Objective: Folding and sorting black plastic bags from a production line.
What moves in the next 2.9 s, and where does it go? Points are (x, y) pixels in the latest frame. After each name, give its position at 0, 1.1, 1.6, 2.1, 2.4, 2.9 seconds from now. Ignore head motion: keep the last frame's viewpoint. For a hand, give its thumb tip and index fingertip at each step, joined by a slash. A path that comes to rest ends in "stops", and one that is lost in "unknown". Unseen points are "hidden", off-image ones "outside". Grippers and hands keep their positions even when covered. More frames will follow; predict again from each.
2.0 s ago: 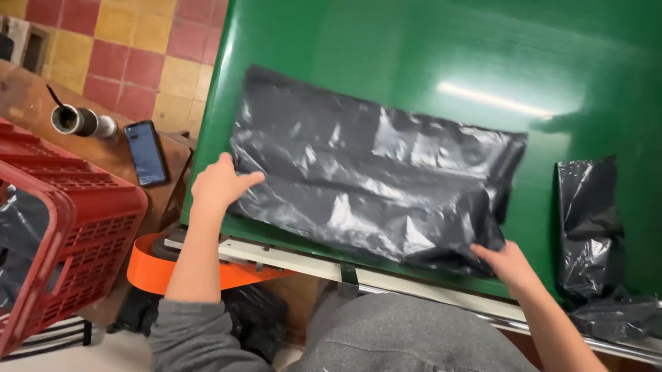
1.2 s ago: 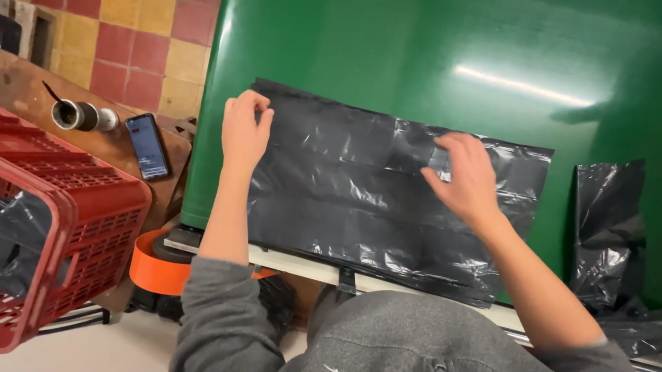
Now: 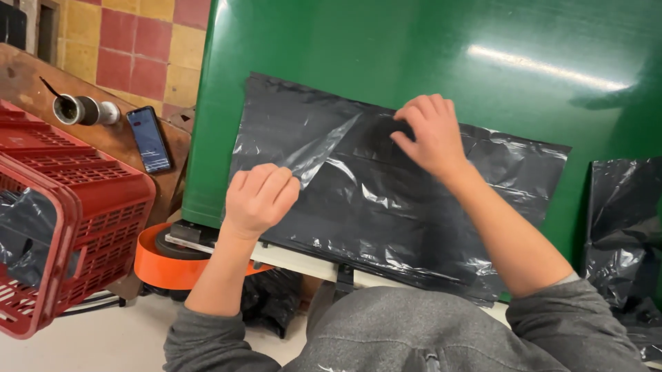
black plastic bag: (398, 196) (351, 96) (368, 9) (369, 40) (366, 71) (366, 71)
left hand: (287, 175)/(292, 180) outside unknown
right hand: (393, 137)/(396, 122) (498, 83)/(505, 74) (543, 23)/(552, 7) (552, 35)/(557, 25) (561, 40)/(573, 32) (383, 152)/(385, 137)

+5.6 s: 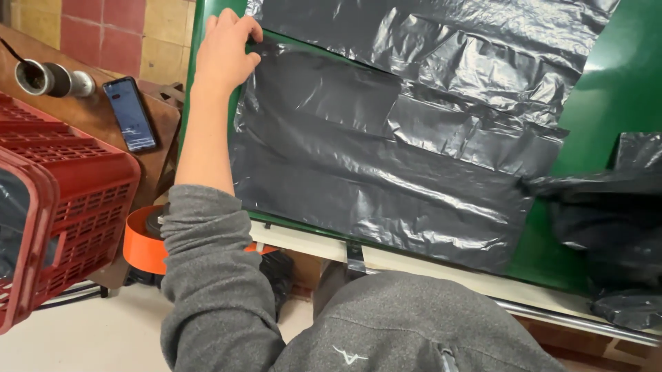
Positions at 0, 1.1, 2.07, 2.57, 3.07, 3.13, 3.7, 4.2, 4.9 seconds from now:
black plastic bag: (610, 212) (607, 237) (607, 237) (607, 237) (607, 237) (607, 237) (607, 237) hidden hidden
black plastic bag: (388, 160) (344, 199) (400, 17) (437, 33) stops
black plastic bag: hidden hidden (384, 190) (384, 190) (380, 188) (383, 181) (415, 224) (620, 246) outside
left hand: (255, 60)/(254, 40) (181, 180)/(175, 172) outside unknown
right hand: (597, 209)/(591, 190) (433, 164)/(429, 139) (583, 27)/(599, 26) (659, 18)/outside (396, 155)/(399, 110) (384, 162)/(382, 118) (367, 197)/(355, 164) (654, 267)/outside (560, 190)/(593, 146)

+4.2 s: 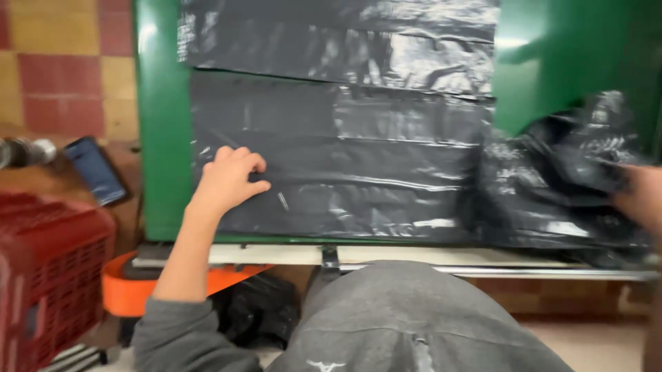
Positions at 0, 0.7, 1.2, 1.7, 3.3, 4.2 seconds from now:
black plastic bag: (559, 181) (487, 202) stops
black plastic bag: (336, 160) (344, 174) (345, 164) (329, 174) (340, 61) (340, 61)
left hand: (264, 190)/(257, 174) (187, 100)/(178, 93) (180, 92)/(171, 87) (151, 131)/(142, 131) outside (198, 164)/(198, 160)
right hand: (601, 193)/(607, 171) (476, 143)/(485, 95) (361, 128)/(348, 94) (334, 124)/(319, 88) (478, 13)/outside (342, 197)/(335, 165)

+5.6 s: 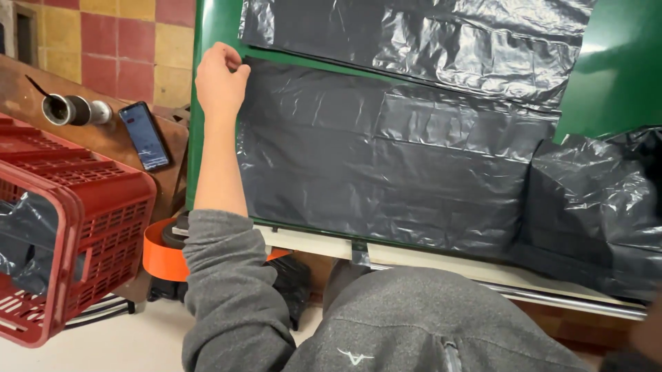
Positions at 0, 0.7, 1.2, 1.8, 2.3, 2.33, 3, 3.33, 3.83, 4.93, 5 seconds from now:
black plastic bag: (388, 160) (380, 146) (340, 159) (328, 147) (376, 14) (376, 11) (401, 19) stops
black plastic bag: hidden hidden hidden hidden (365, 172) (365, 172) (365, 172) (365, 172) (361, 152) (578, 206) (606, 198)
left hand: (245, 69)/(234, 63) (245, 75)/(237, 76) (177, 78)/(173, 74) (135, 57)/(131, 51) outside outside outside (242, 110)/(237, 91) (239, 100)/(236, 87) (270, 144)/(248, 101) (264, 131)/(235, 89)

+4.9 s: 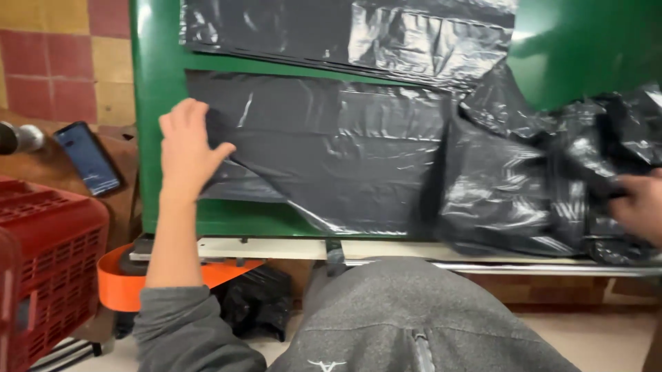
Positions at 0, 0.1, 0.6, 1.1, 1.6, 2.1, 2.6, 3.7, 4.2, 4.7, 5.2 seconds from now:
black plastic bag: (528, 186) (551, 177) (594, 206) stops
black plastic bag: (326, 150) (322, 147) (342, 169) (265, 151) (316, 37) (318, 25) (325, 26) (289, 76) (51, 332) outside (95, 280)
left hand: (230, 148)/(204, 106) (224, 136)/(190, 95) (223, 130)/(218, 118) unknown
right hand: (607, 202)/(605, 194) (628, 195)/(628, 190) (412, 156)/(418, 90) (438, 114)/(430, 99) outside outside outside (306, 117)/(274, 133) (121, 262)/(117, 264) (117, 315)/(134, 299) (409, 18)/(441, 7)

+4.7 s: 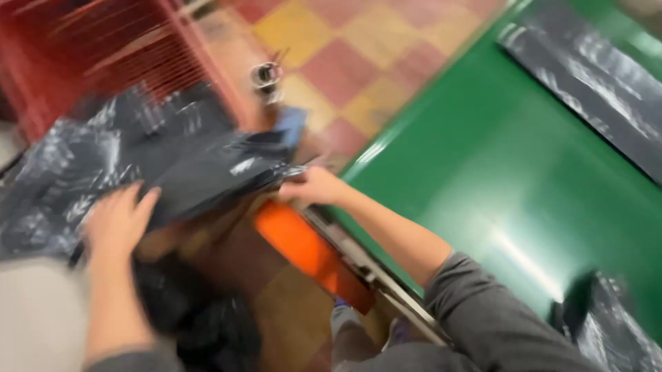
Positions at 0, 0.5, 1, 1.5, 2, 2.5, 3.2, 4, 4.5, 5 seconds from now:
black plastic bag: (145, 181) (260, 145) stops
neat stack of black plastic bags: (595, 83) (595, 83) (608, 84) (630, 128) (543, 199) (478, 252) (506, 249) (504, 251) (485, 259) (477, 255)
left hand: (153, 189)/(135, 181) (319, 135)/(324, 100) (572, 178)/(597, 148) (617, 118)/(637, 110) (531, 264)/(536, 260) (528, 219)/(510, 250) (518, 233)/(505, 229) (543, 191)/(565, 215) (516, 222)/(515, 200) (500, 273)/(523, 241)
right hand: (291, 180)/(297, 182) outside outside outside (568, 293)/(586, 258) (582, 309)/(565, 309) (659, 253)/outside (644, 266)/(660, 251) (579, 318)/(587, 301) (533, 289)/(573, 269)

